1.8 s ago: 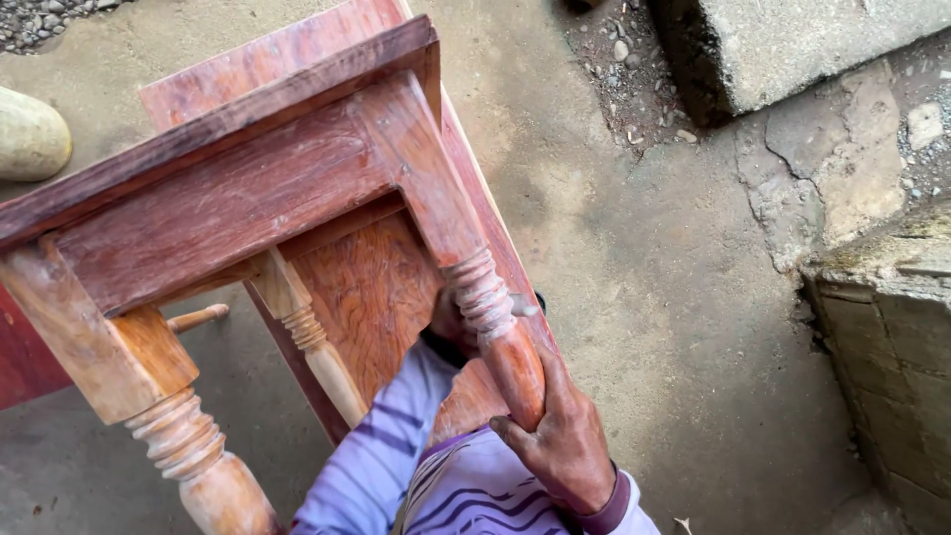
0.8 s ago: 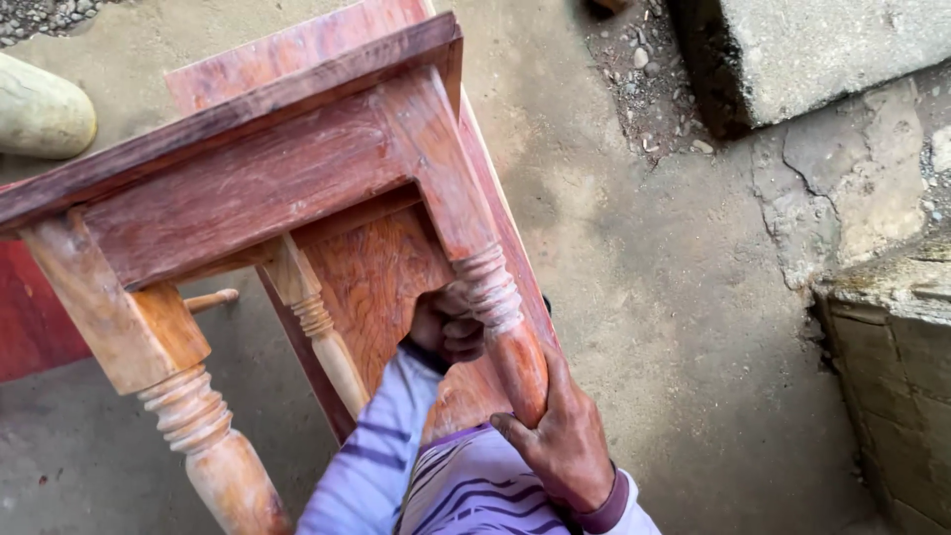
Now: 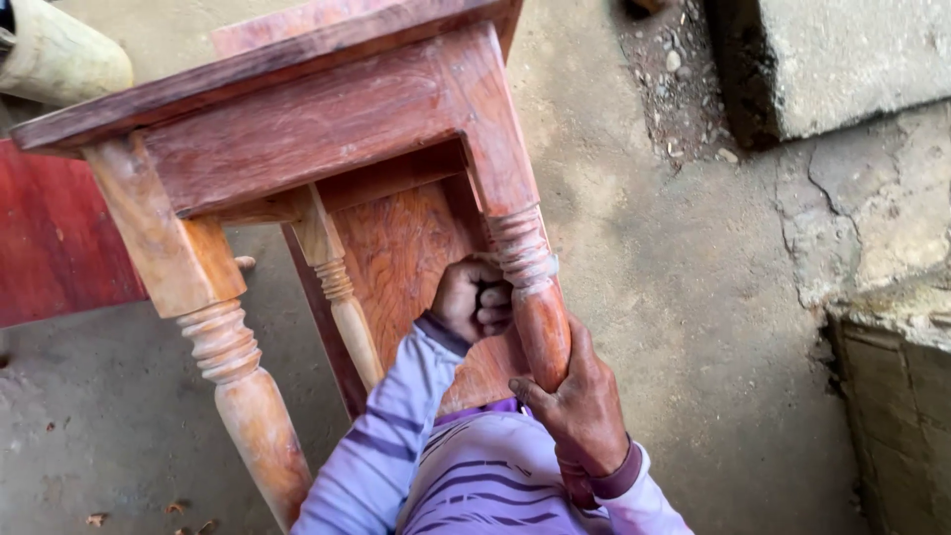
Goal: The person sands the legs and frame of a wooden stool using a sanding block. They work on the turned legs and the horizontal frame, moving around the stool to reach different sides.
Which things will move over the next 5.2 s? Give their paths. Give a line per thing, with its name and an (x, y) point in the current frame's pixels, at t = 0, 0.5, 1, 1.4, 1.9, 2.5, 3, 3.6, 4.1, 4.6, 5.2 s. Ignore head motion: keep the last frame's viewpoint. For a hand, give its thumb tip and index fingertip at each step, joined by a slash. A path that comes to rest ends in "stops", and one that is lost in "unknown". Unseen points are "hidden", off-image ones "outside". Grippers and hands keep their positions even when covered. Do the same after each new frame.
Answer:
folded grey sandpaper: (547, 269) (498, 204) (501, 196) (502, 206) (443, 189) (466, 158) (458, 143) (440, 144) (431, 130) (442, 131) (444, 122)
sanded wooden stool with turned legs: (349, 208) (345, 211) (342, 212) (341, 214) (335, 232) (347, 214) (339, 217) (339, 215) (345, 214) stops
left hand: (492, 277)/(493, 280) (502, 233)/(495, 208) (504, 230)/(503, 204) (491, 211)/(486, 217) (457, 202)/(460, 176) (477, 198)/(475, 170) (468, 187)/(469, 169) (435, 167)/(437, 140) (439, 162)/(435, 135) (455, 180)/(453, 151) (450, 164)/(455, 132)
right hand: (511, 379)/(556, 307) (512, 380)/(554, 312) (511, 389)/(554, 315) (512, 384)/(554, 314) (502, 401)/(547, 330) (507, 381)/(551, 314) (502, 383)/(542, 312) (505, 387)/(552, 317) (508, 390)/(550, 317) stops

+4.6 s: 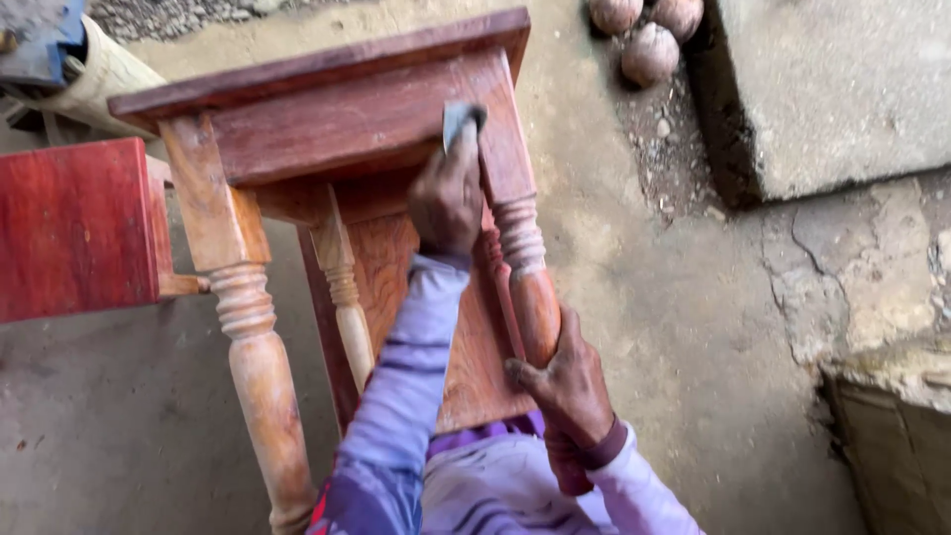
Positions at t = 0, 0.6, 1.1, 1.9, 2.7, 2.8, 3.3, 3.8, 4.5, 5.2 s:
folded grey sandpaper: (462, 122) (464, 117) (462, 105) (450, 118) (377, 130) (451, 123) (327, 195) (379, 169) (432, 115) (414, 120)
left hand: (470, 166)/(470, 138) (466, 154)/(472, 125) (468, 150)/(470, 112) (455, 156)/(450, 128) (421, 146)/(412, 123) (432, 150)/(426, 123) (347, 215)/(336, 195) (396, 194)/(386, 175) (455, 145)/(448, 116) (425, 151)/(418, 125)
right hand: (513, 363)/(551, 308) (511, 367)/(551, 308) (513, 361)/(553, 297) (512, 363)/(556, 301) (508, 364)/(551, 297) (511, 359)/(552, 295) (494, 240)/(510, 189) (428, 143)/(445, 122) (491, 223)/(536, 135) (503, 251)/(547, 169)

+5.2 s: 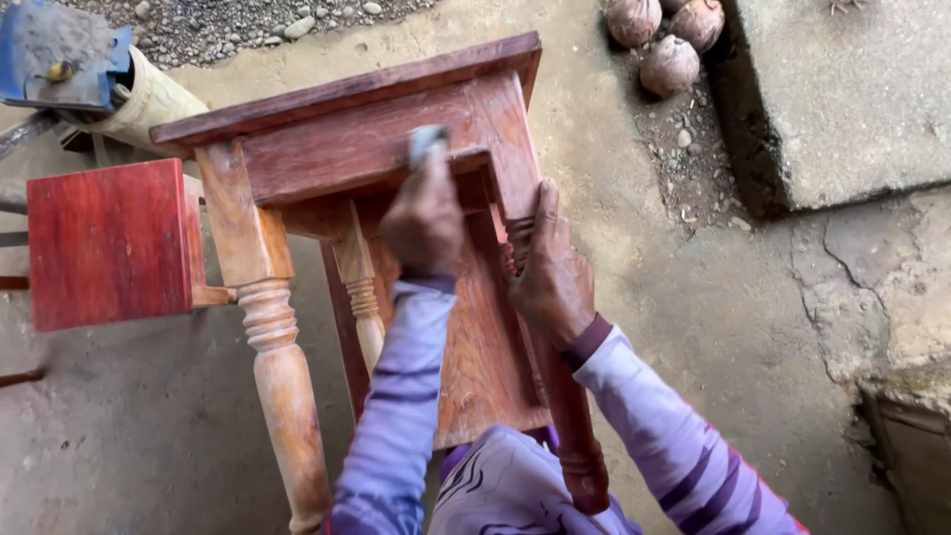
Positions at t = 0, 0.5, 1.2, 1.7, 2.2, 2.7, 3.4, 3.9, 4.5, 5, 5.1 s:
folded grey sandpaper: (428, 143) (412, 146) (484, 217) (492, 224) (500, 230) (506, 235) (476, 185) (473, 162) (474, 185) (471, 163) (480, 202)
left hand: (439, 172)/(432, 147) (446, 164)/(437, 143) (489, 218)/(492, 205) (484, 201)/(491, 207) (481, 184)/(485, 196) (511, 239)/(517, 244) (491, 205)/(489, 190) (487, 202)/(488, 179) (485, 213)/(484, 183) (490, 200)/(484, 170) (490, 216)/(486, 187)
right hand: (516, 268)/(559, 188) (512, 263)/(557, 185) (514, 321)/(562, 240) (517, 327)/(566, 245) (519, 332)/(560, 253) (521, 326)/(563, 246) stops

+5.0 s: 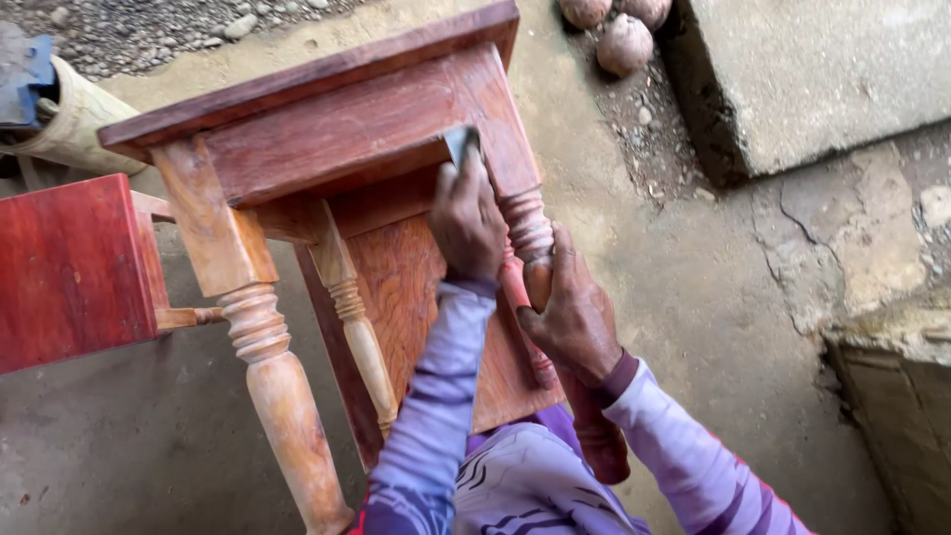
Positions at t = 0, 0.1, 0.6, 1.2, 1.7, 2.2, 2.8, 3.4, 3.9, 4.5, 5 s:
folded grey sandpaper: (461, 143) (474, 183) (470, 172) (477, 186) (479, 190) (469, 174) (477, 275) (447, 262) (421, 201) (465, 183) (495, 193)
sanded wooden stool with turned legs: (371, 205) (375, 203) (376, 203) (376, 204) (381, 219) (373, 210) (367, 230) (374, 219) stops
left hand: (483, 180)/(475, 149) (486, 196)/(479, 166) (487, 197)/(480, 169) (490, 197)/(484, 166) (489, 204)/(492, 176) (481, 203)/(481, 181) (484, 290)/(488, 274) (454, 278)/(462, 269) (434, 222)/(431, 209) (478, 200)/(478, 175) (495, 218)/(492, 199)
right hand: (525, 301)/(565, 220) (526, 303)/(565, 218) (523, 299)/(565, 221) (524, 300)/(566, 219) (526, 308)/(562, 229) (515, 311)/(559, 236) (511, 228)/(521, 196) (449, 156)/(445, 142) (479, 139)/(481, 120) (503, 264)/(549, 177) (500, 272)/(551, 192)

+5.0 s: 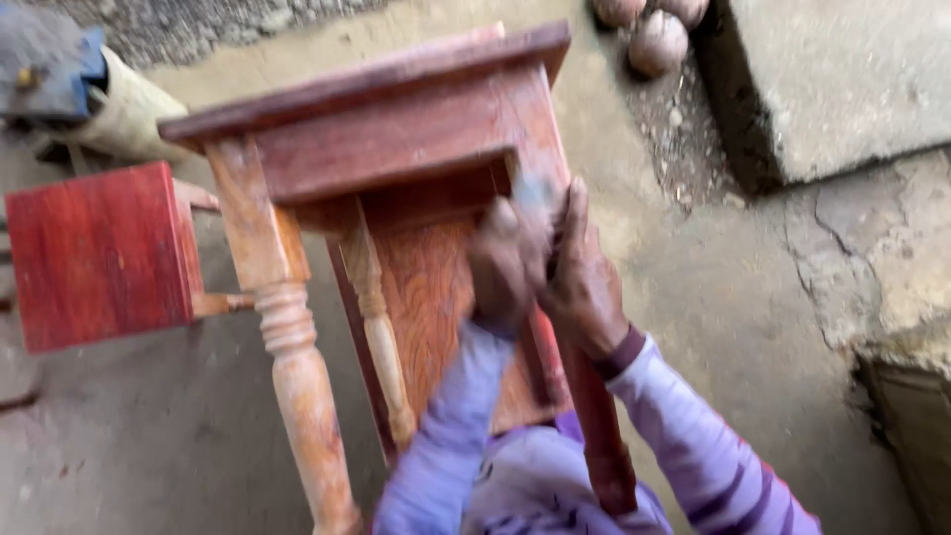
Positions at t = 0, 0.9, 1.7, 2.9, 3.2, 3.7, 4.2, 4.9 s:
folded grey sandpaper: (532, 196) (528, 255) (510, 260) (561, 277) (585, 336) (580, 343) (587, 335) (587, 294)
sanded wooden stool with turned legs: (407, 215) (412, 221) (413, 220) (411, 223) (410, 221) (416, 226) (445, 235) (434, 242)
left hand: (531, 221)/(529, 202) (535, 258)/(546, 250) (505, 274)/(525, 271) (558, 294)/(573, 274) (588, 360)/(588, 336) (583, 346)/(585, 314) (579, 348)/(591, 317) (589, 301)/(604, 284)
right hand: (531, 274)/(587, 196) (566, 388)/(615, 314) (572, 403)/(620, 331) (567, 404)/(618, 340) (569, 400)/(618, 335) (576, 433)/(615, 370) (581, 436)/(634, 370) (578, 432)/(626, 367)

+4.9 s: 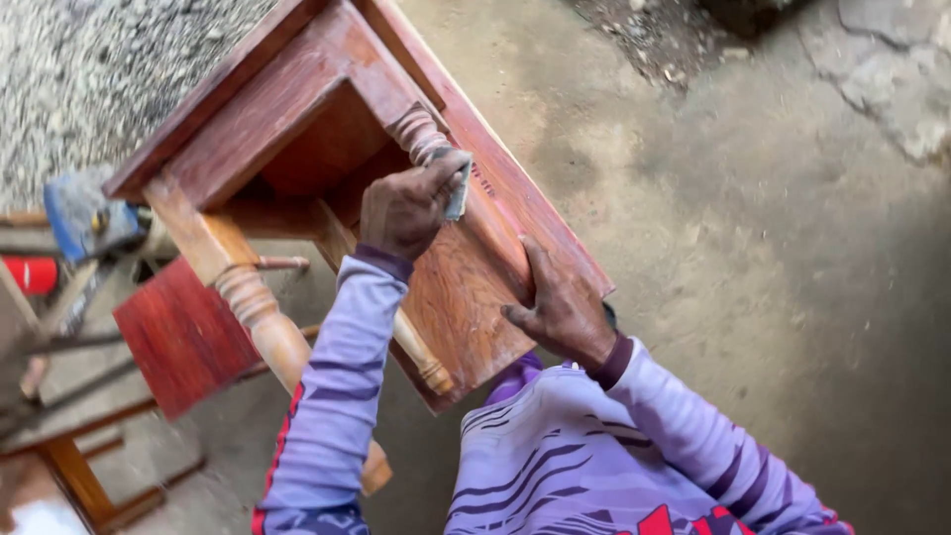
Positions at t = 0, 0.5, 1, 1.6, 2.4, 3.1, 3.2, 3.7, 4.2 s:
folded grey sandpaper: (455, 183) (479, 242) (448, 210) (455, 220) (454, 185) (510, 246) (462, 179) (505, 245) (516, 228)
sanded wooden stool with turned legs: (312, 193) (300, 196) (297, 203) (298, 203) (308, 189) (343, 143) (341, 143) (355, 139) (366, 130)
left hand: (459, 188)/(466, 167) (457, 189)/(471, 183) (436, 187)/(453, 168) (453, 215)/(473, 194) (463, 188)/(468, 180) (485, 231)/(498, 210) (470, 200)/(474, 183) (491, 227)/(479, 218) (492, 186)/(481, 196)
right hand: (505, 311)/(528, 236) (506, 301)/(527, 260) (511, 300)/(528, 273) (507, 301)/(530, 270) (501, 314)/(523, 255) (506, 320)/(523, 245) (505, 322)/(522, 259) (508, 328)/(524, 258) (514, 324)/(514, 266)

